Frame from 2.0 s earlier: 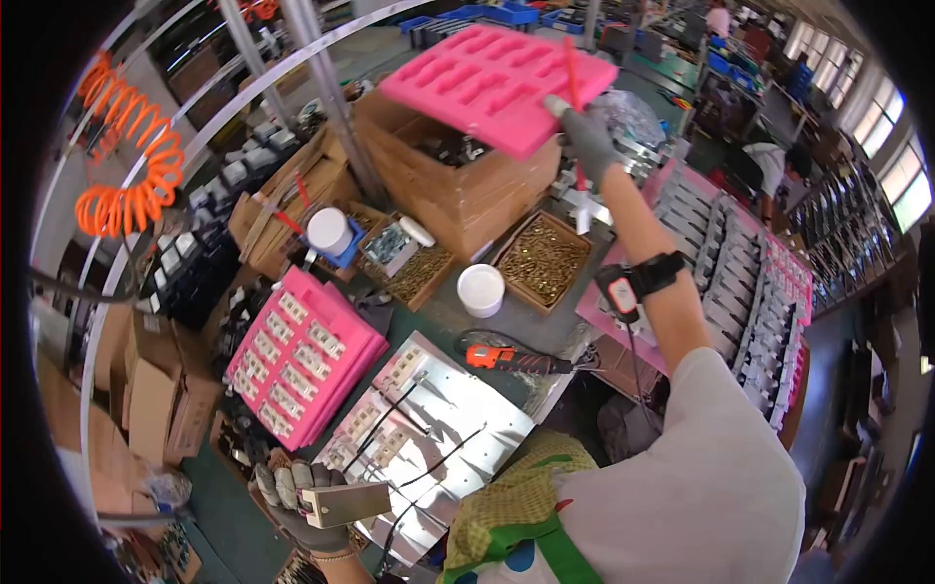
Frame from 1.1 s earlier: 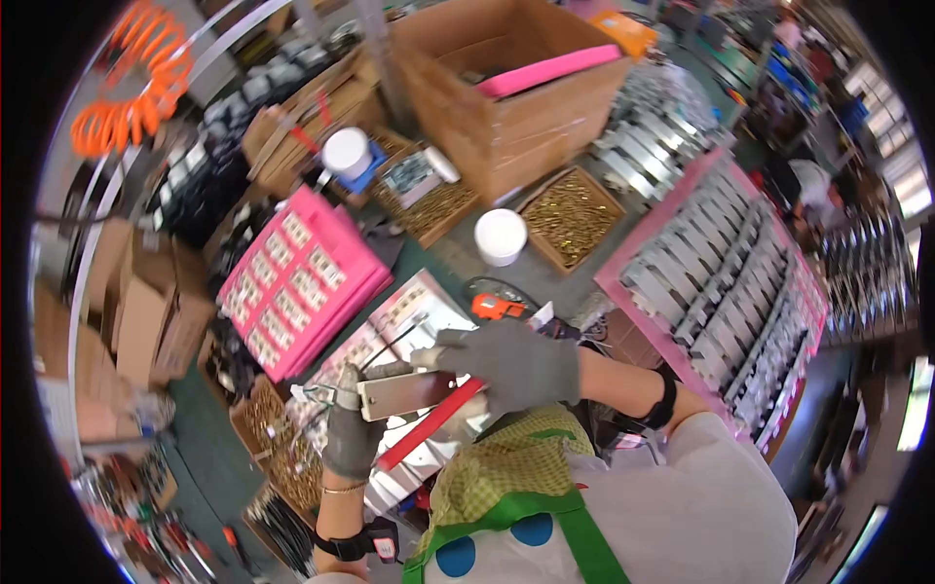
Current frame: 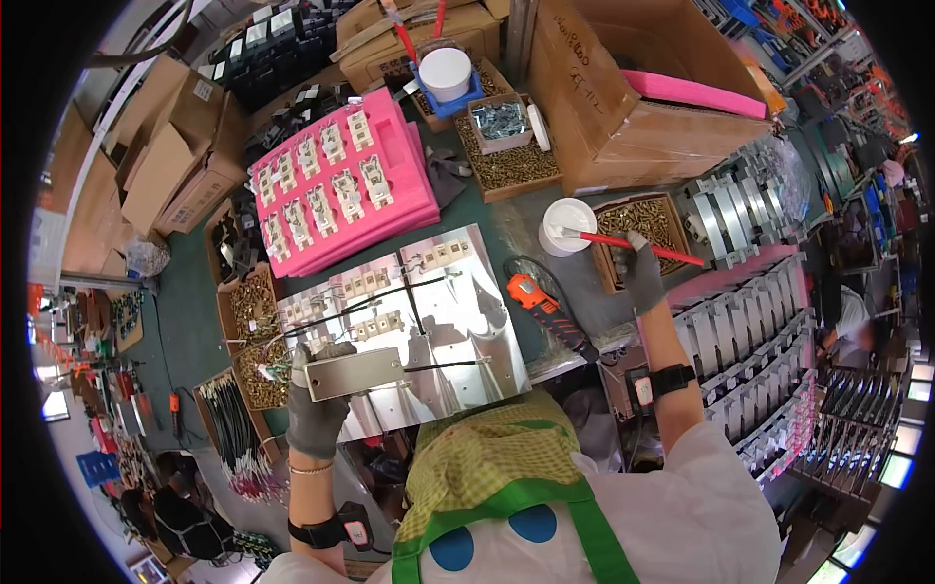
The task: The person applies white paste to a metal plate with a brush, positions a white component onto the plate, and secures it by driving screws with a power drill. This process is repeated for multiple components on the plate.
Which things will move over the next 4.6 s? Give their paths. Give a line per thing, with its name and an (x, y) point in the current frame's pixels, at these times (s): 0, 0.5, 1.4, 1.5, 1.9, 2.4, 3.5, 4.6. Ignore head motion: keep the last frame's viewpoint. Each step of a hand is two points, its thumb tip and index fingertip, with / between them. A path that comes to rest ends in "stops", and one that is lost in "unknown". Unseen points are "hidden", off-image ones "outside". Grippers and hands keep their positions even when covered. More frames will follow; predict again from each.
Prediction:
red-handled brush: (625, 244) (575, 227) (299, 377) (298, 384) (298, 422) (285, 426) (230, 448) outside
white module with metal base: (354, 374) (357, 354) (278, 415) (272, 417) (286, 406) (248, 429) (258, 491) outside
left hand: (300, 353)/(341, 349) (291, 351)/(339, 328) (288, 427)/(237, 405) (248, 427)/(260, 400) (302, 414)/(241, 389) (212, 429)/(243, 410) (227, 502)/(245, 483) outside/(293, 582)
right hand: (632, 233)/(620, 234) (596, 237)/(584, 232) (287, 356)/(296, 358) (284, 381)/(299, 359) (313, 449)/(297, 409) (300, 447)/(282, 421) (229, 469)/(224, 424) outside

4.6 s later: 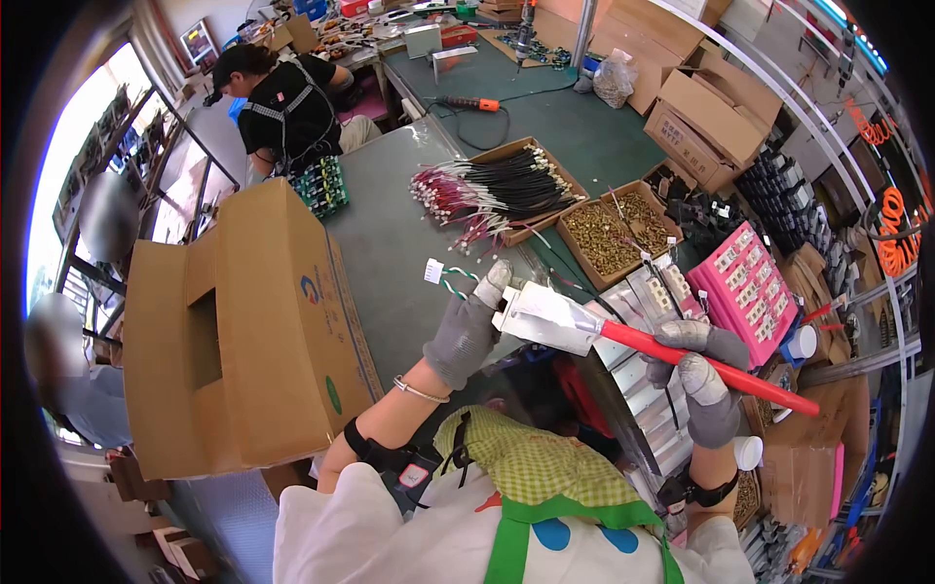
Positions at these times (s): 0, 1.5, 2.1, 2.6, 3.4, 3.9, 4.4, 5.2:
red-handled brush: (679, 358) (641, 354) (662, 359) (619, 353) (779, 376) (708, 450) (727, 418) (737, 415)
white module with metal base: (548, 318) (505, 337) (525, 328) (516, 313) (581, 325) (665, 455) (705, 407) (708, 402)
left hand: (505, 283)/(512, 291) (434, 295)/(471, 323) (452, 295)/(488, 316) (435, 290)/(478, 310) (574, 265)/(604, 290) (721, 426)/(711, 436) (717, 385)/(715, 384) (712, 388)/(707, 369)
right hand: (694, 367)/(669, 334) (671, 351)/(651, 326) (688, 350)/(670, 338) (669, 348)/(638, 330) (779, 359)/(756, 356) (703, 465)/(678, 453) (719, 420)/(728, 414) (727, 414)/(738, 408)

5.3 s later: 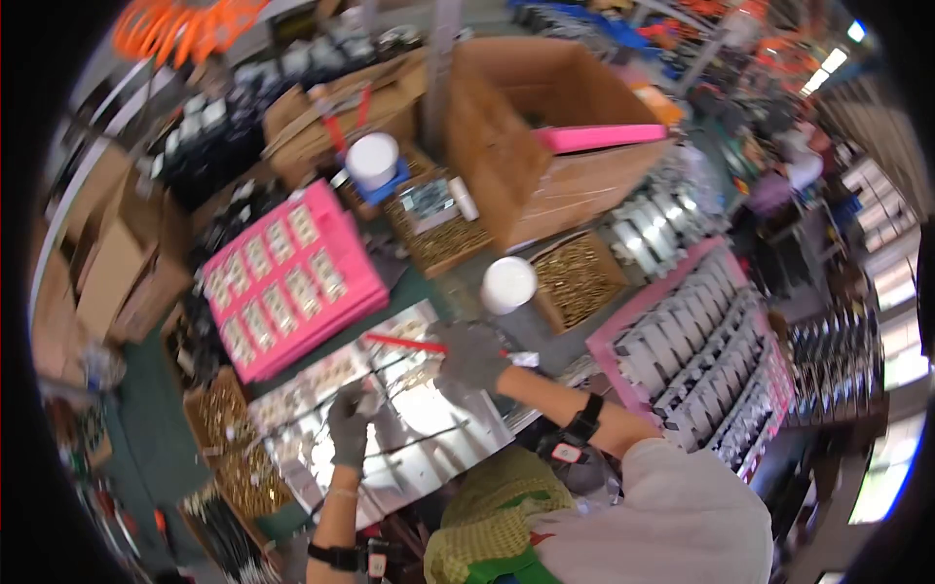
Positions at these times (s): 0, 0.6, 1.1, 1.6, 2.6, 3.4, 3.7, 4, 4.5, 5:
red-handled brush: (447, 349) (557, 357) (610, 299) (559, 284) (332, 389) outside outside outside outside outside
white module with metal base: (326, 274) (322, 286) (316, 298) (281, 337) (304, 521) outside outside outside outside outside
left hand: (369, 399)/(363, 386) (323, 260)/(300, 251) (316, 328)/(309, 314) (270, 377)/(280, 379) (316, 578)/(304, 564) outside outside outside outside outside
right hand: (430, 367)/(436, 334) (543, 366)/(550, 343) (591, 291)/(589, 282) (544, 276)/(537, 284) (388, 372)/(344, 401) outside outside outside outside outside

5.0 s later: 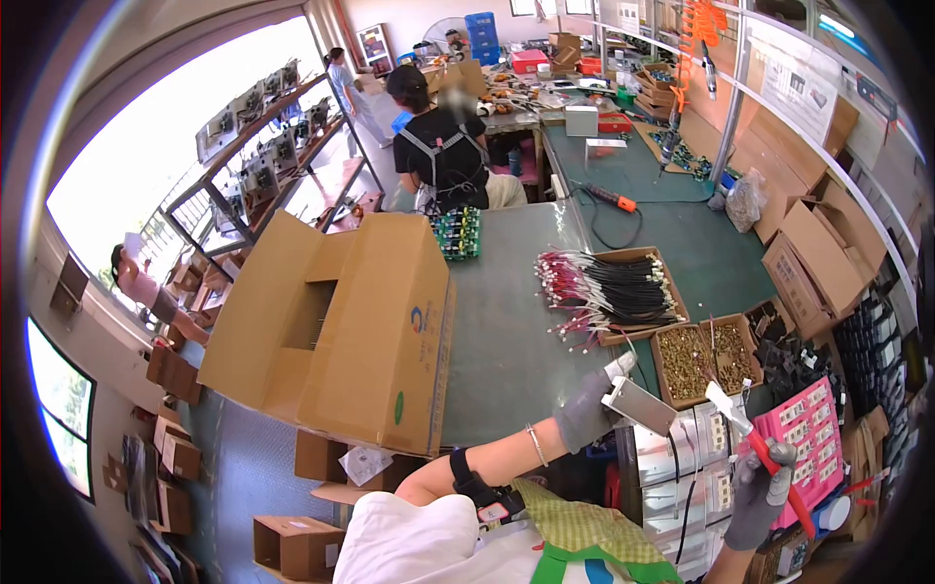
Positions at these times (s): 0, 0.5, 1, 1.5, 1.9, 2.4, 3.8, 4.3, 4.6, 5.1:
red-handled brush: (765, 457) (733, 466) (741, 478) (746, 501) (764, 512) (773, 508) (773, 535) (774, 554) (782, 548) (803, 537)
white module with metal base: (640, 406) (650, 413) (644, 418) (672, 436) (694, 448) (709, 456) (700, 460) (722, 469) (737, 465) (757, 485)
left hand: (624, 353)/(627, 378) (640, 356)/(630, 377) (630, 363)/(630, 378) (660, 382)/(668, 396) (688, 389)/(690, 410) (710, 400)/(703, 417) (699, 415)/(706, 419) (724, 413)/(720, 430) (739, 415)/(735, 435) (759, 434)/(743, 456)
right hand: (790, 472)/(776, 444) (735, 475)/(721, 445) (729, 480)/(724, 453) (730, 501)/(728, 471) (755, 515)/(748, 493) (771, 508)/(761, 489) (783, 540)/(773, 523) (773, 562)/(771, 540) (787, 555)/(785, 535) (811, 546)/(805, 523)

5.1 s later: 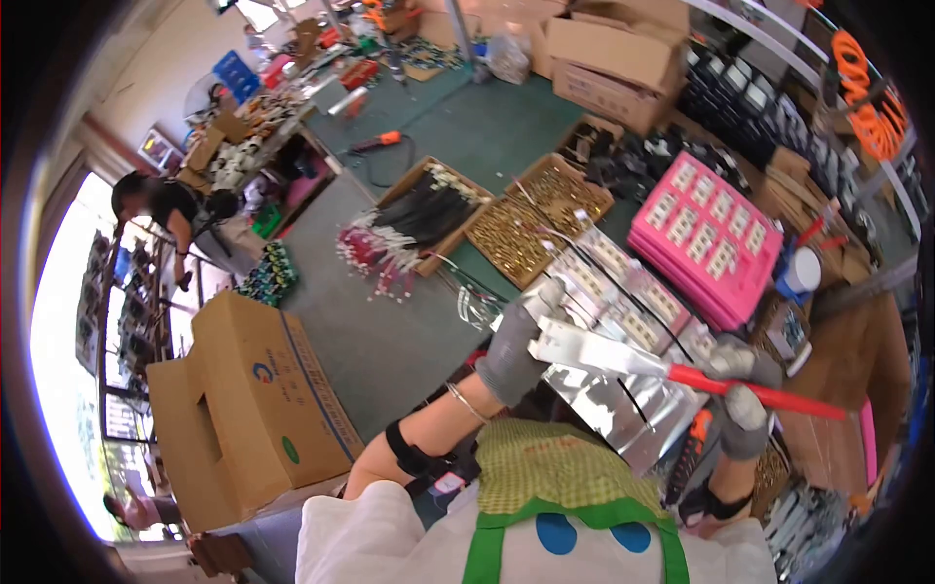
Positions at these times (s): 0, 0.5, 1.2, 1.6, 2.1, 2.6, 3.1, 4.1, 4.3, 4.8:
red-handled brush: (716, 384) (778, 393) (631, 399) (618, 448) (679, 433) (679, 425) (716, 449) (780, 502) (768, 474) (763, 467)
white module with metal base: (580, 349) (602, 342) (589, 406) (600, 423) (663, 416) (662, 411) stops
white module with metal base: (722, 260) (722, 260) (722, 260) (722, 260) (722, 260) (722, 260) (723, 258) (704, 261) (699, 258) (675, 267)
left hand: (549, 285)/(546, 321) (591, 268)/(584, 305) (565, 380)/(582, 365) (580, 395)/(581, 388) (644, 394)/(642, 393) (649, 389)/(647, 387) (739, 282)/(732, 265) (726, 259)/(729, 269) (725, 263)/(729, 273) (712, 270)/(713, 278)
right hand: (737, 397)/(712, 359) (792, 367)/(760, 363) (592, 419)/(587, 385) (599, 444)/(623, 430) (663, 431)/(682, 418) (668, 425)/(681, 414) (707, 436)/(723, 432) (792, 482)/(788, 475) (773, 455)/(771, 451) (769, 449)/(765, 441)

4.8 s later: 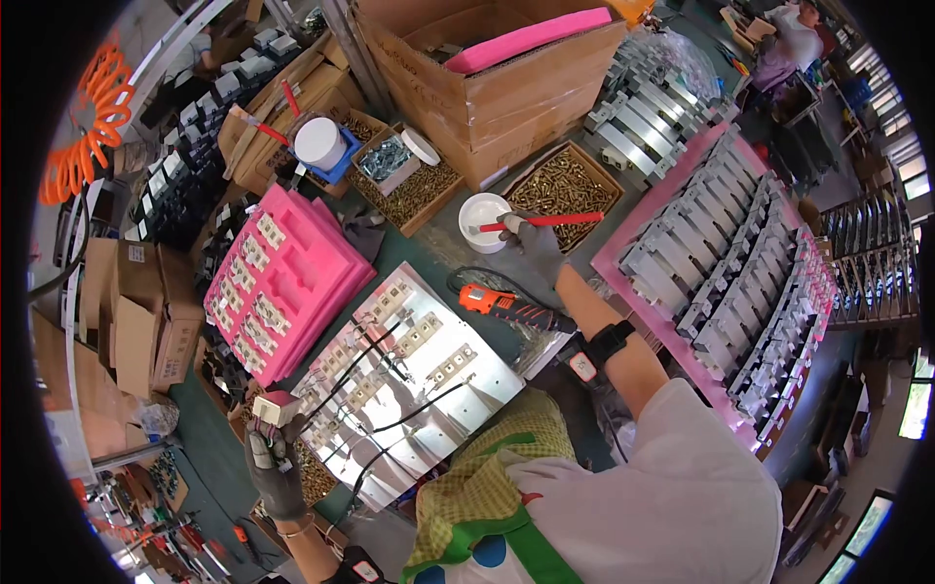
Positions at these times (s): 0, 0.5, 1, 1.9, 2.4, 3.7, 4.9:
red-handled brush: (536, 222) (554, 238) (311, 477) outside outside outside (326, 536)
white module with metal base: (275, 409) (293, 435) (307, 479) outside outside (343, 570) (343, 548)
left hand: (248, 437)/(262, 412) (278, 458)/(255, 442) (242, 523)/(264, 534) outside outside outside outside/(294, 571)
right hand: (511, 218)/(501, 222) (545, 226)/(530, 227) (312, 464)/(310, 463) outside outside outside (305, 531)/(318, 524)

